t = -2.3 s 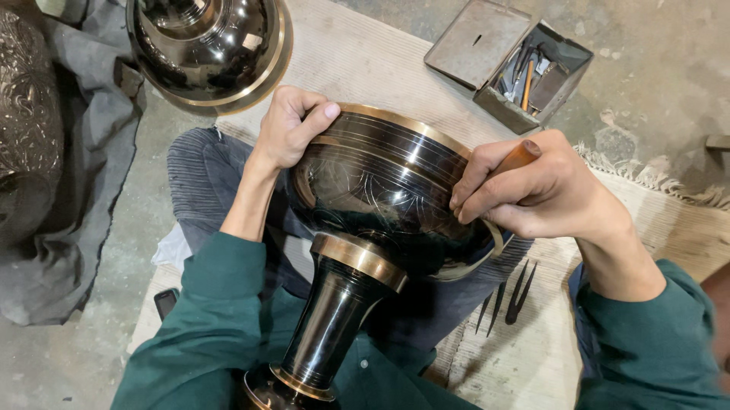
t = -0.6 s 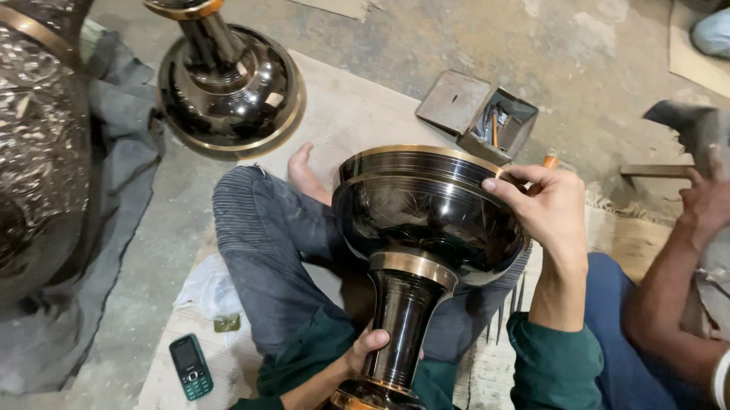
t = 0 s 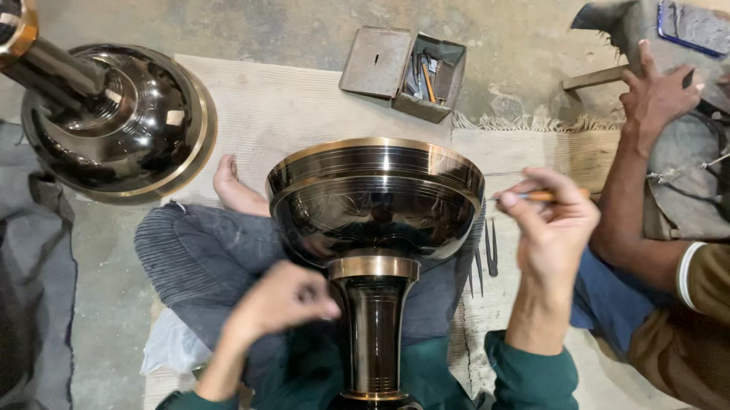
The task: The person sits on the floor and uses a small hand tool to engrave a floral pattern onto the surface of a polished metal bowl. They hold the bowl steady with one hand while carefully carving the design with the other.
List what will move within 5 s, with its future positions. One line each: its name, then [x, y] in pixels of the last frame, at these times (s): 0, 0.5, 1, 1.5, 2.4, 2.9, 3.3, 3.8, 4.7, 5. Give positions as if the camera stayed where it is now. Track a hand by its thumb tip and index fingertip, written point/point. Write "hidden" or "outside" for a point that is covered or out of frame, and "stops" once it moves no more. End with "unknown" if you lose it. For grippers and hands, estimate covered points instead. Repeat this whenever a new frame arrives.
engraving tool with orange wooden handle: [541, 196] [468, 186] [451, 180] [453, 181] [445, 179] [442, 174] [438, 179] [442, 182] [455, 191] [461, 197]
left hand: [334, 311]/[318, 309] [299, 156]/[293, 167] [296, 156]/[305, 158] [299, 153]/[298, 175] [300, 156]/[295, 178] [298, 155]/[299, 176] [296, 157]/[302, 172] [300, 159]/[298, 176] [300, 162]/[303, 173] [296, 163]/[298, 166]
right hand: [504, 195]/[526, 170] [403, 193]/[412, 177] [390, 186]/[392, 185] [389, 183]/[396, 195] [389, 193]/[396, 202] [390, 193]/[395, 208] [389, 198]/[393, 207] [403, 202]/[398, 210] [410, 212]/[408, 218] [417, 216]/[415, 223]

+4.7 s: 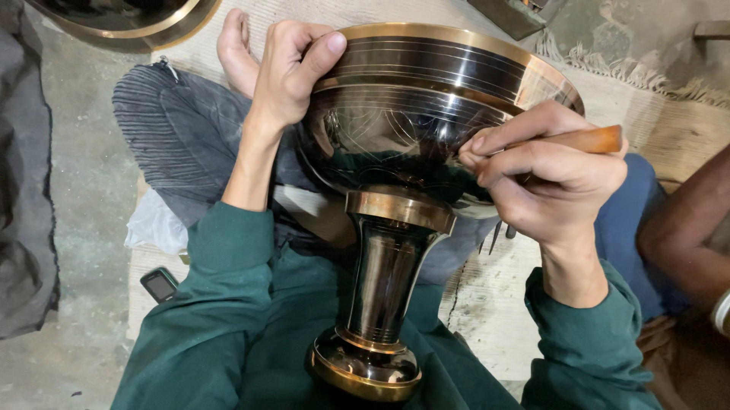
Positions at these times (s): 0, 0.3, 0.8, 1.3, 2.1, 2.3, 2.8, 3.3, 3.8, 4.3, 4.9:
engraving tool with orange wooden handle: [568, 142] [572, 154] [577, 165] [574, 176] [574, 181] [578, 182] [585, 199] [593, 195] [587, 197] [579, 202] [570, 215]
left hand: [340, 42]/[338, 61] [334, 42]/[334, 49] [334, 40]/[332, 53] [333, 39]/[330, 53] [333, 37]/[332, 53] [334, 36]/[330, 49] [332, 31]/[306, 62] [328, 34]/[292, 64] [318, 37]/[286, 64] [322, 34]/[289, 65] [324, 32]/[286, 63]
right hand: [484, 156]/[483, 165] [492, 163]/[489, 174] [495, 171]/[494, 181] [498, 174]/[495, 186] [497, 184]/[498, 192] [500, 190]/[502, 195] [545, 167]/[559, 176] [534, 155]/[545, 169] [531, 154]/[538, 178] [527, 158]/[528, 182] [518, 169]/[521, 191]

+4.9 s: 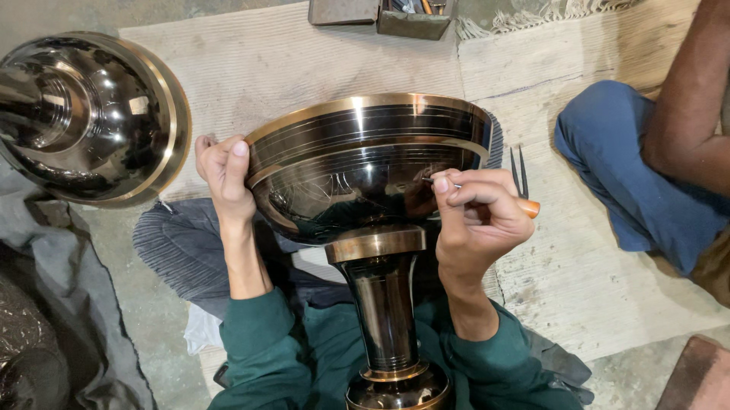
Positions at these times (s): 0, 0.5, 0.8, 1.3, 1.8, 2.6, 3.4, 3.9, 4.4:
engraving tool with orange wooden handle: [506, 202] [504, 213] [502, 215] [500, 219] [496, 225] [486, 235] [482, 240] [478, 241] [477, 230]
left hand: [244, 143]/[236, 172] [242, 143]/[239, 174] [244, 141]/[243, 172] [249, 138]/[247, 167] [249, 137]/[245, 169] [252, 137]/[250, 168] [254, 136]/[254, 167] [253, 135]/[252, 168] [250, 135]/[263, 153]
right hand: [440, 178]/[450, 198] [436, 184]/[442, 204] [438, 184]/[445, 207] [436, 186]/[443, 208] [432, 190]/[439, 214] [422, 199]/[428, 223] [420, 202]/[423, 222] [413, 202]/[418, 225] [414, 200]/[420, 221]

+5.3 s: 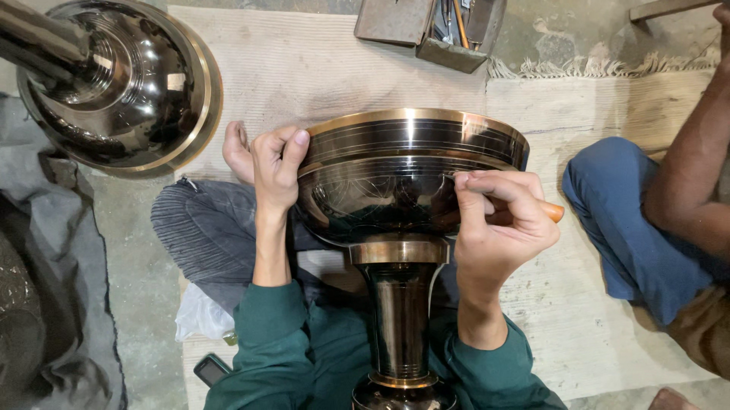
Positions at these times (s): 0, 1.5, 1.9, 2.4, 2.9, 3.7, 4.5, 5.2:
engraving tool with orange wooden handle: [532, 203] [520, 226] [517, 228] [513, 231] [505, 236] [541, 147] [542, 144] [548, 150]
left hand: [302, 134]/[303, 149] [305, 131]/[305, 148] [304, 130]/[309, 143] [302, 129]/[311, 139] [302, 131]/[311, 136] [310, 133]/[304, 155] stops
right hand: [459, 173]/[468, 184] [447, 189]/[452, 204] [447, 188]/[450, 203] [441, 194]/[443, 209] [435, 201]/[435, 217] [473, 169]/[480, 160] [473, 169]/[482, 178] [481, 172]/[485, 182]

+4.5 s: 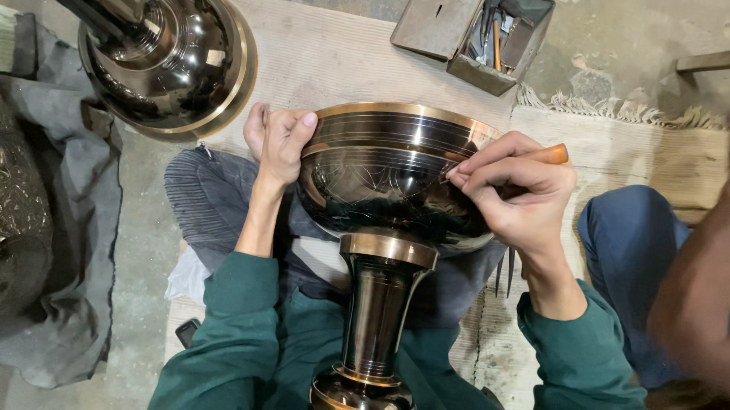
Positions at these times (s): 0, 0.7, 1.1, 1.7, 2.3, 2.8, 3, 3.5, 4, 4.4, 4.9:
right hand: [461, 174]/[466, 183] [467, 178]/[468, 188] [465, 182]/[471, 193] [473, 190]/[475, 203] [478, 193]/[475, 206] [480, 199]/[476, 210] [463, 175]/[471, 182] [462, 171]/[474, 187] [461, 171]/[476, 186] [467, 179]/[477, 192] [468, 182]/[480, 203]

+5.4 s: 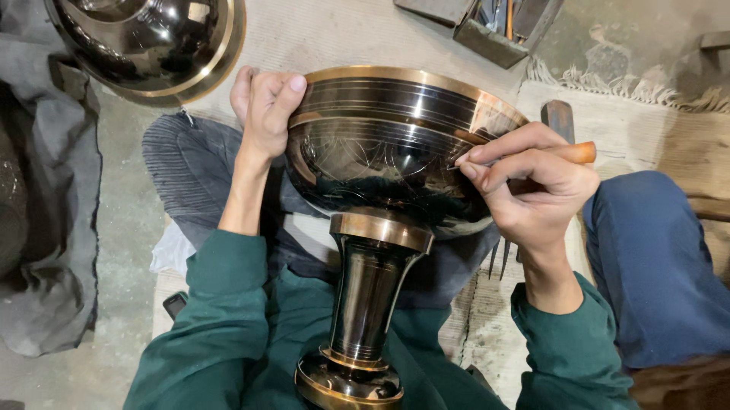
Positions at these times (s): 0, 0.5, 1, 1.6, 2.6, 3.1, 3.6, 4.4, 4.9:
engraving tool with orange wooden handle: [557, 155] [555, 155] [554, 158] [548, 188] [507, 213] [497, 219] [485, 227] [471, 236] [466, 236]
left hand: [303, 83]/[293, 114] [301, 80]/[295, 117] [300, 82]/[294, 117] [299, 80]/[292, 111] [296, 76]/[314, 93] stops
right hand: [470, 159]/[484, 179] [469, 163]/[484, 185] [477, 174]/[484, 192] [465, 166]/[476, 179] [439, 155]/[442, 178] [434, 158]/[434, 181] [424, 167]/[422, 188] [413, 174]/[406, 193] [404, 177]/[400, 193]

